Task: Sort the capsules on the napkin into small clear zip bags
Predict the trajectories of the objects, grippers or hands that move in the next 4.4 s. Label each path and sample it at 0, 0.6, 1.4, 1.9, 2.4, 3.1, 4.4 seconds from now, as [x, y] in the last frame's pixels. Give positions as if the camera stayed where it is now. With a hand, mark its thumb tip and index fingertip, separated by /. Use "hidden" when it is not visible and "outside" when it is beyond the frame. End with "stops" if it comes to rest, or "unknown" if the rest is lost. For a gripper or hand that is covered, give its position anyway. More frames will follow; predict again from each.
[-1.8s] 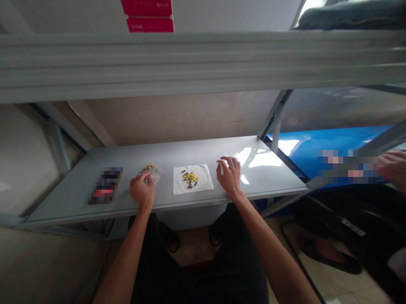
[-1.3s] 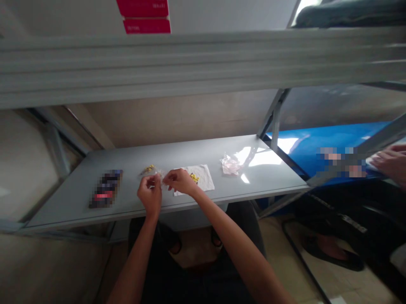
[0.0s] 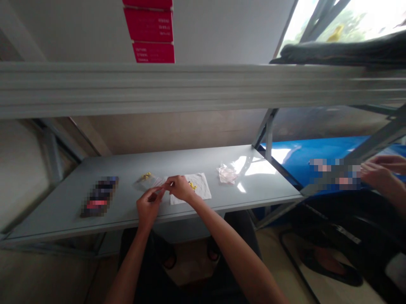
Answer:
small clear zip bag: [161, 187] [161, 187] [169, 181] [178, 179] [180, 178] [181, 182] [188, 177]
left hand: [164, 191]/[162, 189] [161, 193]/[162, 196] [166, 179]/[163, 173] [174, 175]/[169, 170] [173, 175]/[169, 170] [174, 177]/[172, 175] [174, 182]/[175, 178]
right hand: [164, 186]/[164, 189] [164, 188]/[167, 190] [178, 177]/[173, 174] [188, 174]/[187, 172] [190, 179]/[189, 179] [190, 180]/[189, 180] [196, 174]/[195, 173]

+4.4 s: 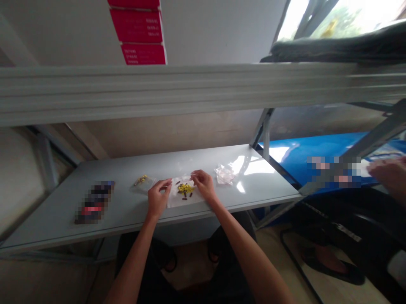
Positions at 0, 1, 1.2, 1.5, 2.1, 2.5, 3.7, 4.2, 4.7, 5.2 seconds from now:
small clear zip bag: [184, 180] [222, 178] [221, 177] [224, 176] hidden hidden hidden hidden hidden hidden
small clear zip bag: hidden [147, 189] [146, 189] [143, 189] [145, 191] [151, 189] [154, 189] [155, 190] [153, 190] [155, 184]
left hand: [170, 185]/[171, 181] [147, 192]/[150, 188] [143, 191]/[144, 185] [140, 188]/[142, 185] [145, 189]/[142, 186] [152, 189]/[154, 190] [155, 192]/[158, 196] [156, 191]/[155, 200] [153, 194]/[154, 202] [150, 189]/[149, 184]
right hand: [192, 177]/[192, 176] [230, 175]/[227, 175] [229, 175]/[226, 174] [200, 183]/[196, 180] [155, 189]/[153, 194] [155, 190]/[155, 195] [157, 192]/[159, 192] [159, 193]/[158, 192] [159, 191]/[157, 184] [163, 181]/[159, 180]

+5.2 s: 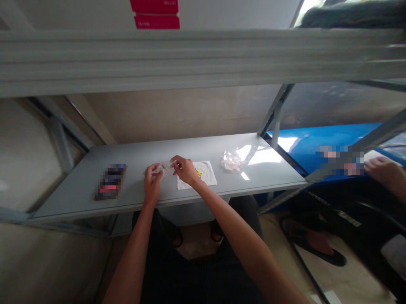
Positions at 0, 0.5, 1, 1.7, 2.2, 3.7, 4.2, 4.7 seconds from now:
small clear zip bag: [166, 167] [173, 164] [187, 166] [189, 166] [231, 161] [231, 163] hidden hidden
small clear zip bag: hidden hidden hidden hidden hidden [155, 173] [154, 173] [144, 171]
left hand: [161, 172]/[161, 167] [168, 169]/[167, 165] [178, 164]/[177, 160] [176, 166]/[176, 164] [173, 171]/[177, 170] [157, 176]/[157, 175] [150, 175]/[152, 175] [144, 174]/[147, 173]
right hand: [174, 165]/[170, 164] [187, 160]/[183, 159] [196, 163]/[196, 166] [201, 161]/[201, 163] [235, 154]/[237, 154] [215, 163]/[217, 166] [215, 163]/[217, 167] [197, 167]/[197, 172]

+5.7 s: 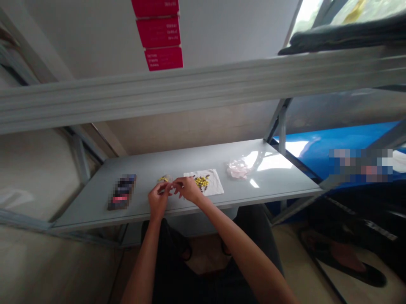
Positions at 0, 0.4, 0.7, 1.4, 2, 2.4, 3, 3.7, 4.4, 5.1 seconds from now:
small clear zip bag: [169, 185] [172, 187] [173, 189] [171, 187] [168, 187] [167, 189] [176, 178] [191, 175] stops
left hand: [172, 184]/[170, 184] [173, 185]/[174, 188] [174, 185]/[174, 186] [174, 185]/[174, 186] [170, 185]/[170, 186] [168, 186]/[169, 188] [176, 183]/[177, 186] [189, 174]/[184, 169] [183, 172]/[180, 170] [186, 174]/[182, 171]
right hand: [175, 185]/[170, 189] [177, 187]/[174, 190] [178, 186]/[175, 190] [175, 188]/[174, 191] [170, 188]/[169, 192] [171, 189]/[169, 192] [182, 179]/[178, 175] [202, 170]/[198, 169] [202, 175]/[200, 176] [201, 174]/[201, 176]

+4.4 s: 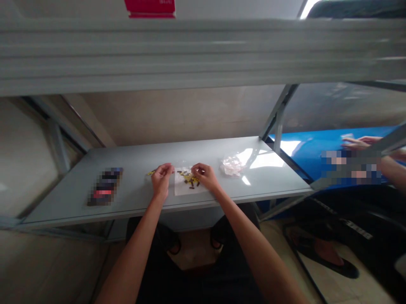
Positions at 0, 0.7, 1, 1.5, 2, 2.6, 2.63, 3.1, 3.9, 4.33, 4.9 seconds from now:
small clear zip bag: [183, 169] [184, 170] [186, 171] [187, 172] [213, 163] [234, 162] [231, 161] hidden hidden hidden hidden
small clear zip bag: hidden hidden hidden hidden hidden hidden hidden [156, 176] [147, 172] [163, 176] [165, 177]
left hand: [173, 166]/[170, 165] [177, 169]/[172, 166] [181, 172]/[177, 168] [181, 173]/[178, 168] [181, 175]/[181, 171] [158, 176]/[161, 173] [157, 177]/[160, 173] [156, 179]/[158, 177] [143, 171]/[141, 169] [161, 175]/[160, 172] [165, 176]/[165, 174]
right hand: [193, 170]/[191, 171] [193, 170]/[192, 172] [193, 169]/[193, 170] [194, 169]/[194, 170] [218, 155]/[218, 157] [245, 157]/[242, 154] [242, 157]/[239, 154] [235, 164]/[233, 166] [208, 173]/[206, 177] [165, 175]/[166, 179] [169, 177]/[168, 180]

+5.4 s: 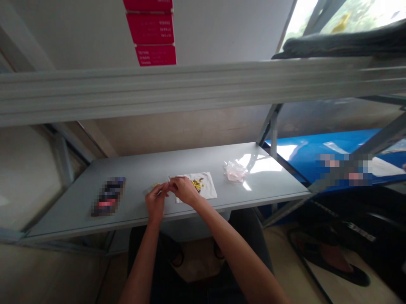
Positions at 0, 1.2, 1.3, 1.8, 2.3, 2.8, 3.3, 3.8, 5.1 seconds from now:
small clear zip bag: [166, 187] [172, 186] [173, 186] [172, 184] [169, 183] [174, 180] [189, 177] [190, 178] [226, 172]
left hand: [167, 185]/[169, 186] [169, 189]/[171, 196] [169, 189]/[171, 194] [170, 190]/[171, 196] [164, 188]/[166, 191] [170, 181]/[167, 176] [183, 176]/[181, 170] [181, 177]/[178, 171] [156, 187]/[155, 186]
right hand: [170, 186]/[170, 190] [179, 182]/[178, 182] [178, 182]/[177, 183] [178, 183]/[177, 183] [175, 180]/[170, 179] [186, 176]/[182, 174] [200, 175]/[198, 176] [201, 178]/[199, 177] [220, 170]/[221, 179]

